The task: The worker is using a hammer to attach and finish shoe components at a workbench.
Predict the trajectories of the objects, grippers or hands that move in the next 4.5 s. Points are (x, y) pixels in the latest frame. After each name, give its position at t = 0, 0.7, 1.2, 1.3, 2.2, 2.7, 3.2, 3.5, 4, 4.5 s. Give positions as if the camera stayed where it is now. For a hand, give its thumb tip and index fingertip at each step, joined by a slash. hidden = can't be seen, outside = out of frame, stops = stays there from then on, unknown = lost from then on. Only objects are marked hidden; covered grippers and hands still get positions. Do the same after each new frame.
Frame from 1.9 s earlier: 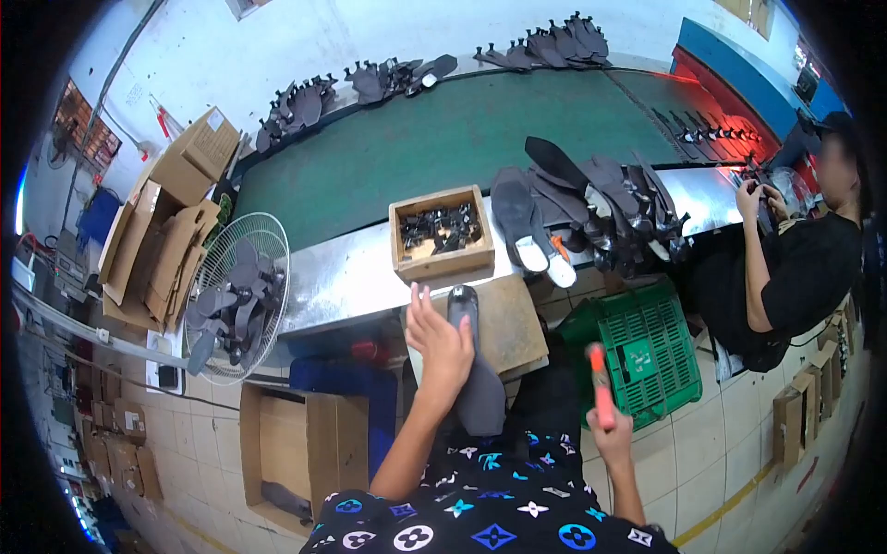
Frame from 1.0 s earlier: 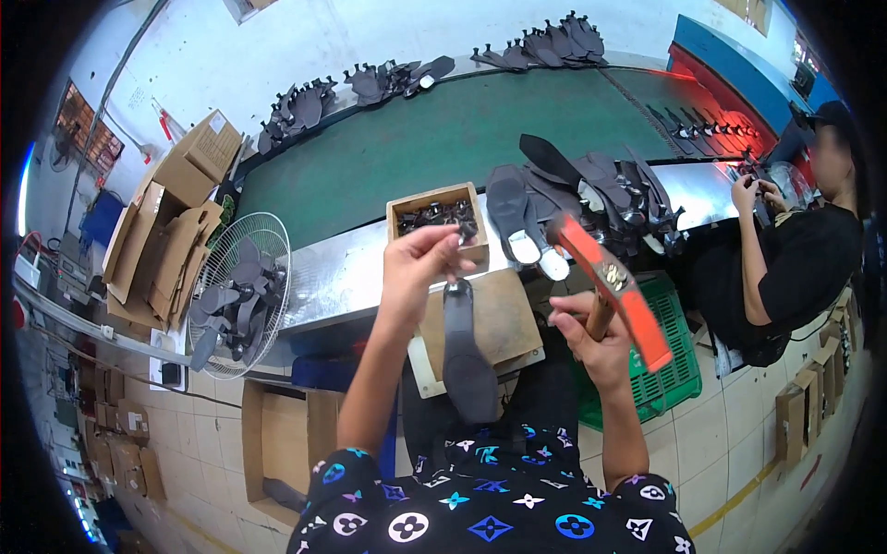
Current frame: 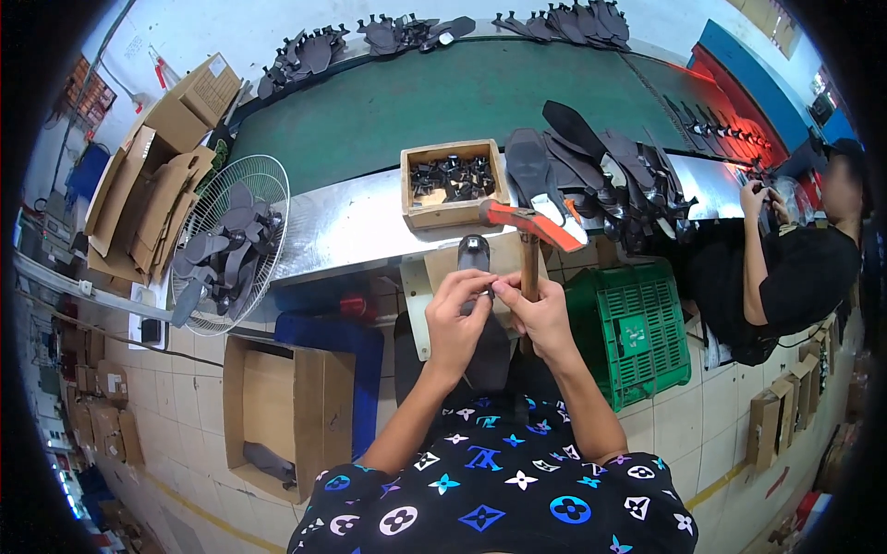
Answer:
red-headed hammer with wooden handle: (529, 252) (545, 226) (527, 220) (516, 218) (492, 241) (528, 281) (618, 317) (566, 282) (498, 295) (498, 295)
dark gray heeled shoe sole: (484, 325) (476, 315) (497, 324) (496, 323) (497, 325) (498, 326) (500, 327) (500, 330) (492, 416) (485, 471)
small black heel tip: (492, 289) (505, 260) (494, 257) (491, 256) (490, 257) (489, 258) (491, 265) (491, 265) (504, 354) (535, 431)
left hand: (485, 294)/(490, 277) (478, 252)/(468, 226) (491, 268)/(485, 251) (491, 269)/(485, 251) (488, 269)/(481, 254) (488, 273)/(489, 252) (494, 288)/(466, 222) (489, 281)/(489, 261) (504, 381)/(517, 386) (512, 456)/(517, 460)
right hand: (498, 287)/(494, 287) (516, 259)/(513, 258) (508, 260)/(503, 258) (501, 255)/(498, 249) (498, 266)/(493, 242) (529, 313)/(533, 282) (562, 341)/(571, 317) (559, 315)/(562, 282) (517, 318)/(513, 292) (531, 448)/(524, 410)

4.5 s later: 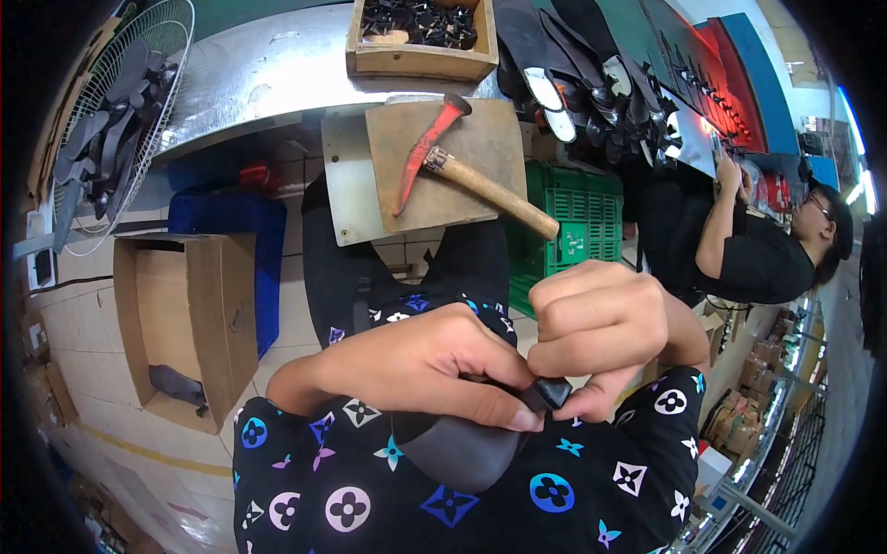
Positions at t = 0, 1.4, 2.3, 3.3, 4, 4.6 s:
red-headed hammer with wooden handle: (460, 173) (460, 173) (460, 173) (463, 190) (590, 249) (623, 149)
dark gray heeled shoe sole: (471, 432) (527, 373) (478, 353) hidden hidden hidden
dark gray heeled shoe sole: (527, 48) (527, 48) (527, 48) (411, 179) (444, 190) (444, 190)
small black heel tip: (553, 392) hidden (490, 276) hidden hidden hidden
left hand: (524, 425)/(516, 420) (525, 326)/(522, 317) (482, 311)/(478, 298) (405, 116)/(369, 73) (428, 26)/(421, 22) (485, 42)/(476, 54)
right hand: (557, 421)/(538, 361) (531, 311)/(515, 276) (499, 307)/(477, 253) (469, 229)/(502, 191) (558, 251)/(543, 256) (592, 150)/(582, 126)

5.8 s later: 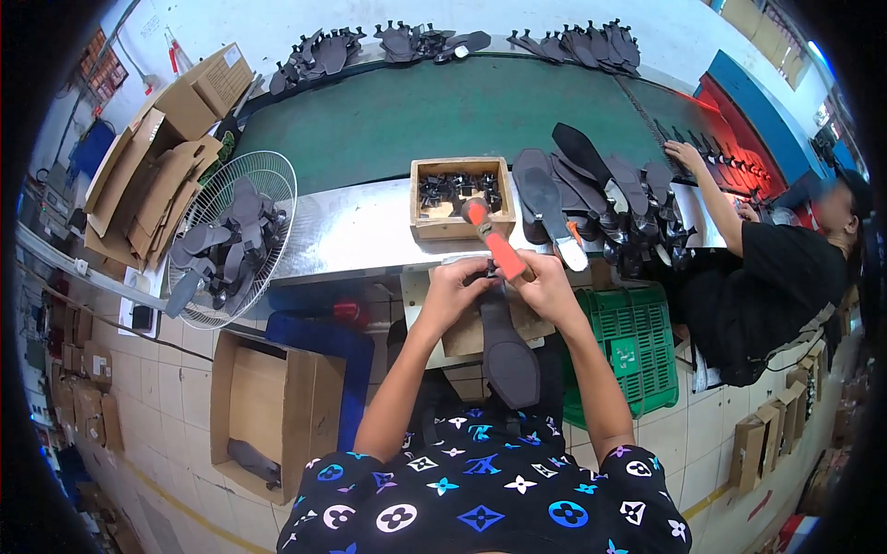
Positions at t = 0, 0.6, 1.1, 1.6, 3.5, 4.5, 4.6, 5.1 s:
red-headed hammer with wooden handle: (499, 249) (496, 259) (595, 299) (535, 287) (496, 321) (513, 308) (550, 294) (622, 383)
dark gray heeled shoe sole: (504, 341) (497, 343) (499, 342) (505, 342) (274, 222) stops
dark gray heeled shoe sole: (547, 209) (547, 209) (547, 209) (547, 209) (551, 204) (427, 385) (417, 389) (412, 392)
left hand: (493, 283)/(491, 265) (488, 282)/(489, 266) (495, 285)/(490, 254) (494, 293)/(492, 255) (226, 290)/(200, 292) (466, 388)/(460, 352) (458, 393)/(457, 356) (392, 414)/(404, 393)
right hand: (505, 275)/(502, 260) (508, 284)/(508, 266) (575, 348)/(584, 308) (546, 326)/(555, 290) (564, 259)/(570, 232) (541, 353)/(549, 320) (558, 345)/(565, 325) (587, 393)/(584, 386)

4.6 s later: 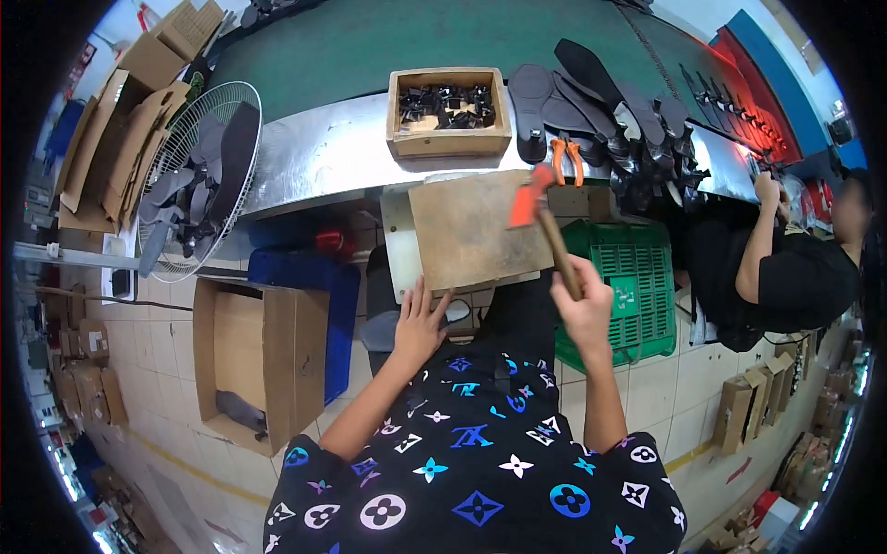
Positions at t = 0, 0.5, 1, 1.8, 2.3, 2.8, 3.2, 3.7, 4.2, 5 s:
red-headed hammer with wooden handle: (547, 226) (624, 331) (642, 304) (672, 322) (649, 299) (663, 227) (608, 193) (548, 152) (485, 171) (518, 220)
dark gray heeled shoe sole: (402, 328) (396, 331) (361, 339) (475, 270) (475, 270) (475, 270) (475, 270) (474, 272) (485, 281) (483, 280)
small black heel tip: hidden hidden hidden hidden hidden (452, 108) (503, 223) (504, 183) (479, 211) (476, 200)
left hand: (446, 331)/(444, 291) (376, 356)/(388, 332) (405, 324)/(398, 321) (440, 167)/(426, 182) (434, 124)/(432, 119) (440, 119)/(443, 109) (483, 244)/(488, 241) (479, 204)/(477, 183) (475, 213)/(474, 192) (475, 210)/(477, 199)
right hand: (556, 284)/(563, 261) (586, 340)/(582, 332) (589, 321)/(582, 318) (624, 313)/(622, 307) (608, 299)/(602, 296) (608, 232)/(596, 196) (512, 245)/(499, 216) (511, 198)/(513, 192) (488, 206)/(489, 190) (532, 273)/(540, 247)

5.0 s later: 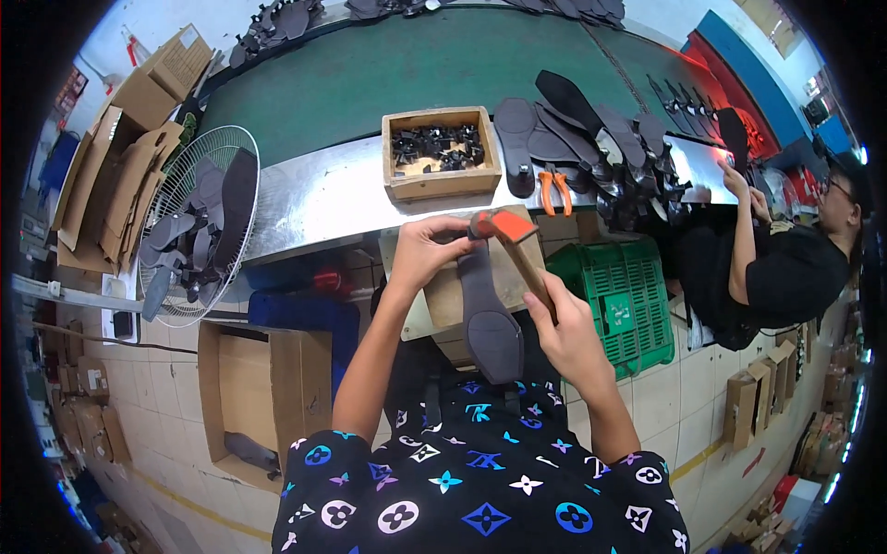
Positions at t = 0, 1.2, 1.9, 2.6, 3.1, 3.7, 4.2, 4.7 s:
red-headed hammer with wooden handle: (516, 249) (495, 265) (491, 275) stops
dark gray heeled shoe sole: (486, 307) (494, 397) (511, 425) (447, 369) hidden hidden hidden hidden
small black heel tip: (474, 233) (502, 326) (520, 352) (392, 277) hidden hidden hidden hidden
worn brown square pad: (481, 277) (481, 277) (481, 277) (481, 277) (481, 277) (486, 312) (473, 289) (474, 267)
pale rectangular work board: (409, 298) (409, 298) (409, 298) (409, 298) (403, 281) (400, 295) (398, 294) (388, 295)
left hand: (474, 242)/(475, 231) (499, 350)/(493, 350) (519, 374)/(537, 401) (396, 299)/(415, 302) (315, 247)/(313, 249) (383, 298)/(403, 303) (382, 294)/(401, 302) (376, 298)/(383, 307)
right hand: (533, 298)/(538, 273) (528, 284)/(522, 251) (539, 347)/(492, 355) (536, 292)/(501, 275) (550, 259)/(535, 262) (532, 313)/(531, 297) (473, 329)/(484, 309) (543, 260)/(540, 242)

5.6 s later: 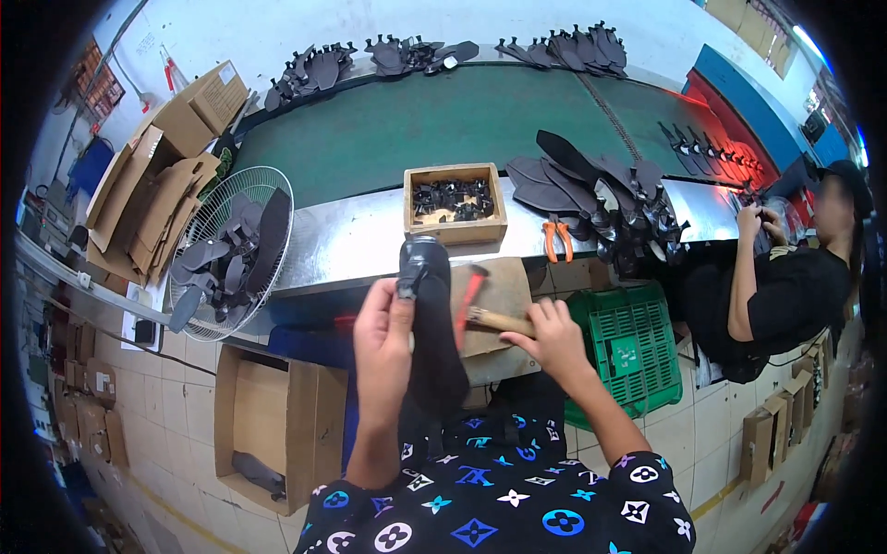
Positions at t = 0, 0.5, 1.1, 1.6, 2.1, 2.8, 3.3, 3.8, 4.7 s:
red-headed hammer with wooden handle: (489, 317) (623, 371) (623, 288) (585, 270) (564, 266) (505, 245) (492, 264) (488, 273) (531, 290)
dark gray heeled shoe sole: (432, 325) (475, 336) (475, 336) (475, 336) (475, 336) (503, 345) (494, 351) stops
small black heel tip: hidden hidden (461, 184) (506, 296) (518, 289) (490, 273) hidden hidden hidden
left hand: (410, 287)/(422, 291) (451, 215)/(441, 205) (456, 189)/(455, 182) (491, 300)/(495, 277) (487, 286)/(474, 268) (489, 287)/(482, 271) (488, 288)/(486, 271) (489, 286)/(483, 273) (490, 304)/(453, 233)
right hand: (507, 340)/(533, 318) (595, 376)/(596, 382) (588, 295)/(579, 296) (523, 304)/(519, 281) (525, 293)/(528, 287) (497, 271)/(493, 263) (504, 286)/(499, 269) (504, 292)/(496, 271) (536, 316)/(538, 286)

